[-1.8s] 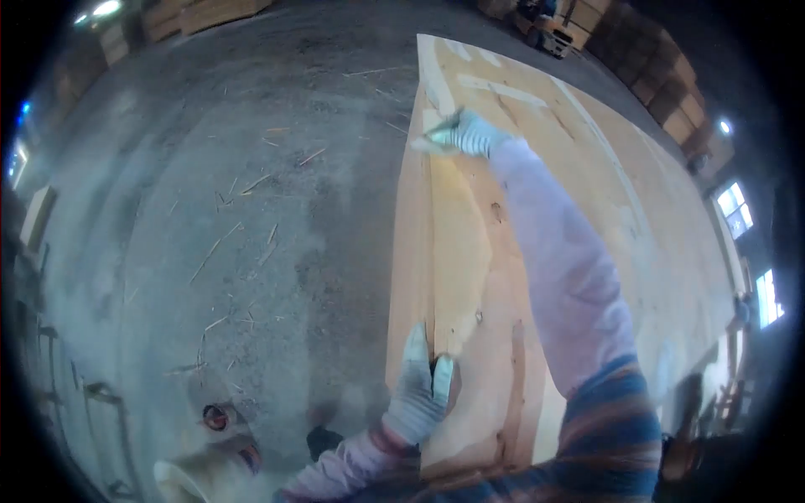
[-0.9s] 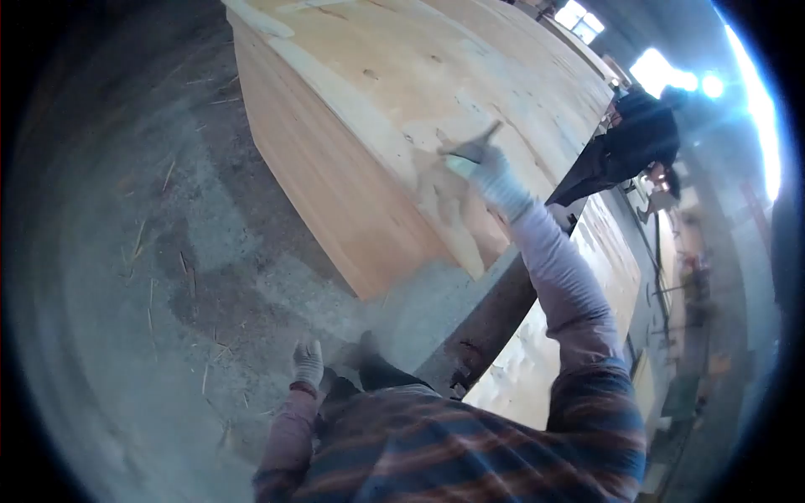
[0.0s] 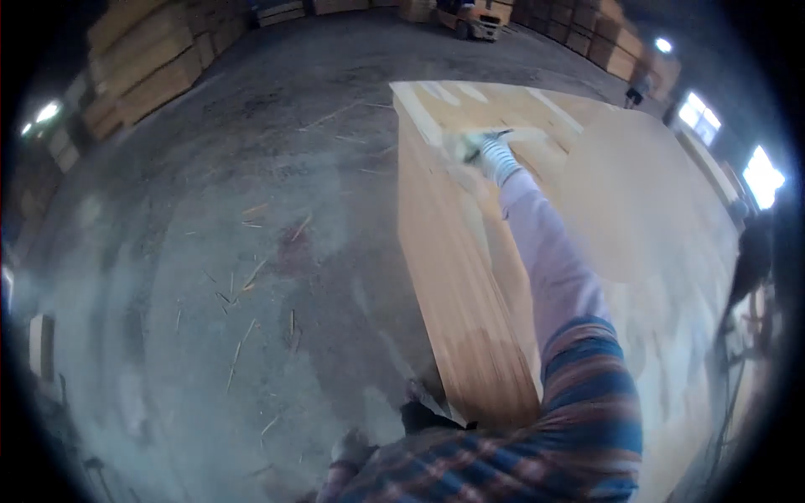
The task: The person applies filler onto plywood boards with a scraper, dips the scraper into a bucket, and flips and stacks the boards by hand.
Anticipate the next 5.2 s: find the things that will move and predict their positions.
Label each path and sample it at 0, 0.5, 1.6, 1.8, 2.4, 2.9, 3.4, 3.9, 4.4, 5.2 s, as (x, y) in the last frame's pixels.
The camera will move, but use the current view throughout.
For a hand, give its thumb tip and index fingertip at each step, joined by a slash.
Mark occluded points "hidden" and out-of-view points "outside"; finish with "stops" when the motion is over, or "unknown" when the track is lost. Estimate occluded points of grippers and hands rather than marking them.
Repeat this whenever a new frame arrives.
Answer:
putty scraper: (470, 146) (514, 265) hidden hidden hidden hidden hidden hidden hidden hidden
large knotty plywood sheet: (591, 214) (591, 214) (691, 301) (685, 290) (691, 336) (686, 300) (675, 289) (689, 310) (669, 304) (705, 281)
left hand: (364, 433)/(354, 430) (356, 409)/(351, 404) (584, 465)/(566, 467) (586, 468)/(571, 473) outside (615, 449)/(619, 432) (616, 452)/(620, 434) (604, 440)/(610, 419) (596, 440)/(603, 422) (493, 223)/(475, 185)
right hand: (469, 126)/(467, 126) (516, 268)/(510, 260) outside outside (644, 502)/(635, 495) (648, 499)/(635, 489) (641, 500)/(628, 485) (645, 496)/(635, 495) (640, 497)/(634, 489) outside

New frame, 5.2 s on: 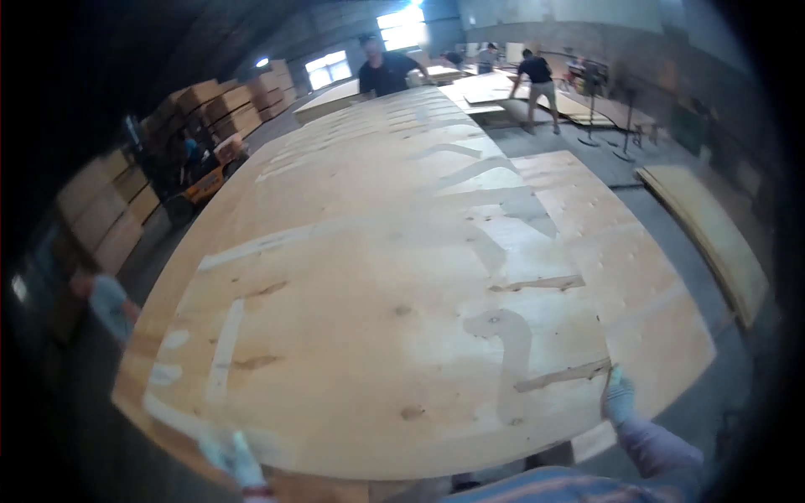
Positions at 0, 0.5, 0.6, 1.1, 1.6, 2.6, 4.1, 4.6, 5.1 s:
large knotty plywood sheet: (371, 226) (329, 184) (371, 132) (709, 240) (631, 356) (638, 354) (557, 322) stops
left hand: (240, 438)/(213, 434) (87, 443)/(92, 391) unknown
right hand: (614, 369)/(606, 383) (524, 428)/(515, 437) (534, 429)/(521, 440) (571, 469)/(546, 471) (565, 482)/(551, 477) (596, 483)/(592, 482) unknown

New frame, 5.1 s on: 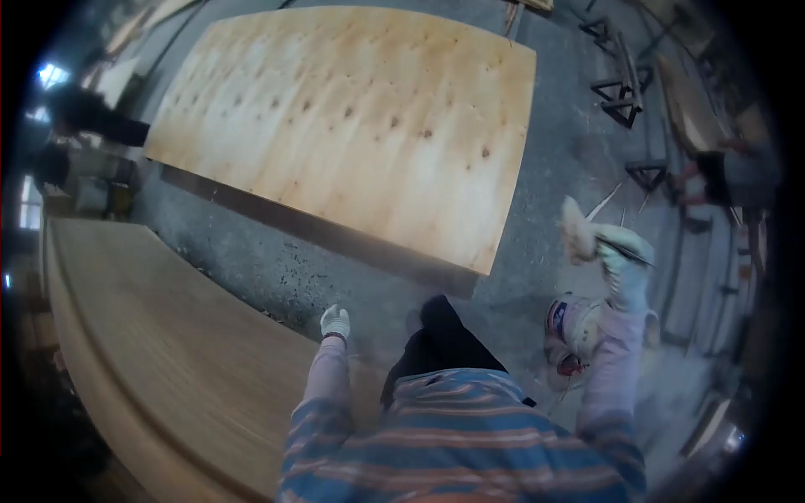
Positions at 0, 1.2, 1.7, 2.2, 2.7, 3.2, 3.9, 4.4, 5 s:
putty scraper: (596, 239) (422, 115) (366, 230) (411, 120) (316, 102) (294, 89) (242, 187) (261, 107) (227, 99)
left hand: (343, 312)/(340, 311) (356, 185)/(349, 158) (346, 180)/(349, 152) (296, 155)/(294, 130) (299, 152)/(294, 132) (233, 139)/(232, 121) (234, 138)/(234, 120) (209, 139)/(214, 121) (198, 127)/(207, 111)
right hand: (597, 248)/(594, 234) (421, 116)/(420, 114) (368, 235)/(372, 228) (413, 114)/(417, 114) (314, 104)/(318, 102) (292, 85)/(295, 88) (241, 192)/(243, 184) (262, 104)/(267, 104) (228, 94)/(231, 95)

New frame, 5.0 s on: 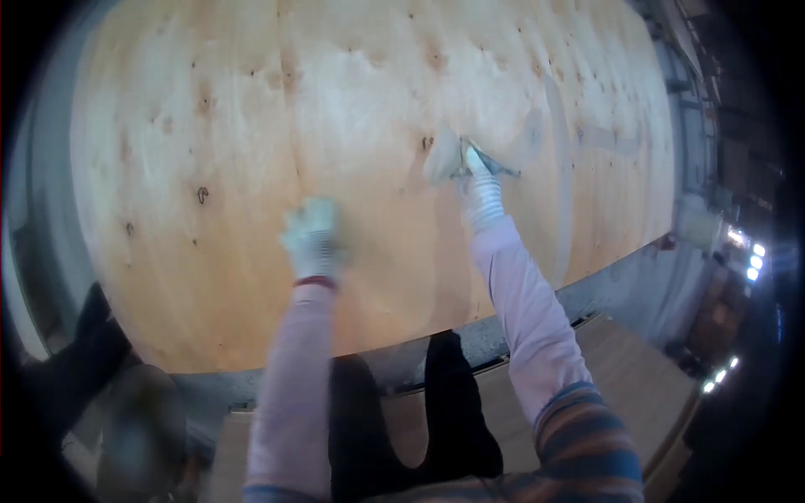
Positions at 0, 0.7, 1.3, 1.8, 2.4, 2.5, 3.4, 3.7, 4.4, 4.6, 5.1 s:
putty scraper: (463, 161) (337, 167) (305, 286) (239, 345) (155, 231) (129, 228) (88, 245) (144, 354) (149, 355) (163, 382) (142, 483)
left hand: (343, 257)/(329, 203) (211, 257)/(183, 217) (209, 254)/(185, 217) (164, 307)/(141, 272) (155, 314)/(135, 280) (151, 311)/(135, 281) (122, 312)/(127, 316) (124, 313)/(128, 315) (135, 342)/(141, 331) (135, 342)/(142, 333) (130, 347)/(128, 332)
right hand: (464, 146)/(461, 144) (338, 150)/(329, 144) (308, 291)/(298, 280) (236, 339)/(235, 322) (150, 227)/(154, 219) (126, 229)/(131, 221) (87, 249)/(89, 241) (147, 360)/(142, 352) (154, 363)/(147, 356) (165, 387)/(165, 381) (153, 490)/(146, 481)

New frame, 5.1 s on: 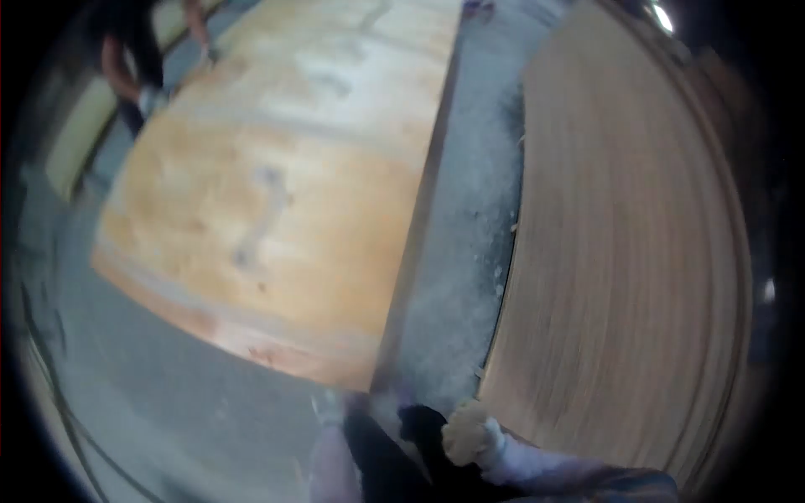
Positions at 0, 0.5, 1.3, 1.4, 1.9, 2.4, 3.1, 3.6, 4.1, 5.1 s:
putty scraper: (465, 434) hidden hidden hidden hidden hidden (748, 232) (722, 136) (696, 129) (634, 18)
left hand: (329, 396)/(317, 391) (492, 312)/(477, 300) (742, 365)/(749, 351) (740, 366)/(745, 354) (737, 366)/(743, 353) (729, 150)/(734, 148) (714, 133)/(715, 136) (658, 50)/(664, 50) (635, 31)/(638, 33) outside

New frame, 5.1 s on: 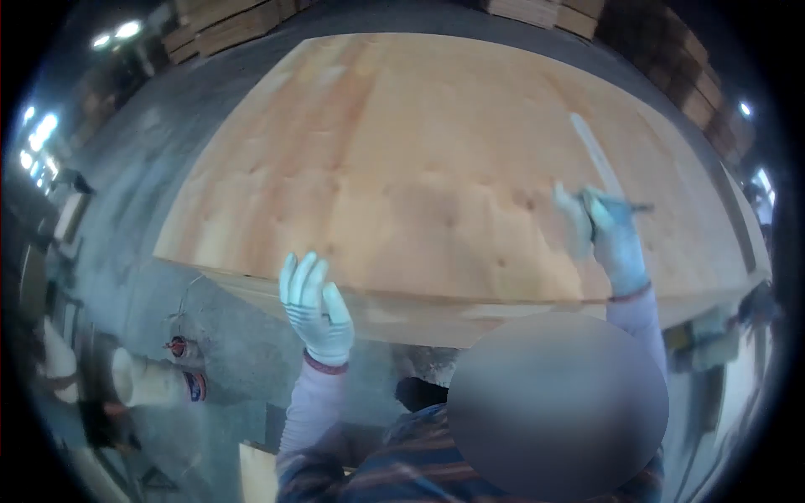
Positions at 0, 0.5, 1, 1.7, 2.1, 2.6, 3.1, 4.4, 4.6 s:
putty scraper: (589, 211) (395, 75) (288, 255) (222, 56) (240, 46) (297, 27) (329, 18) (392, 8) (403, 34)
left hand: (329, 288)/(323, 266) (251, 250)/(250, 232) (168, 261)/(163, 239) (170, 240)/(175, 230) (177, 228)/(179, 231) (267, 87)/(271, 86) (338, 41)/(347, 34) (453, 35)/(455, 35) (451, 34)/(455, 36)
right hand: (595, 205)/(581, 198) (381, 66)/(385, 71) (291, 264)/(288, 245) (217, 50)/(228, 43) (233, 34)/(244, 30) (295, 23)/(306, 23) (329, 15)/(336, 16) (390, 5)/(393, 8) (405, 27)/(409, 31)

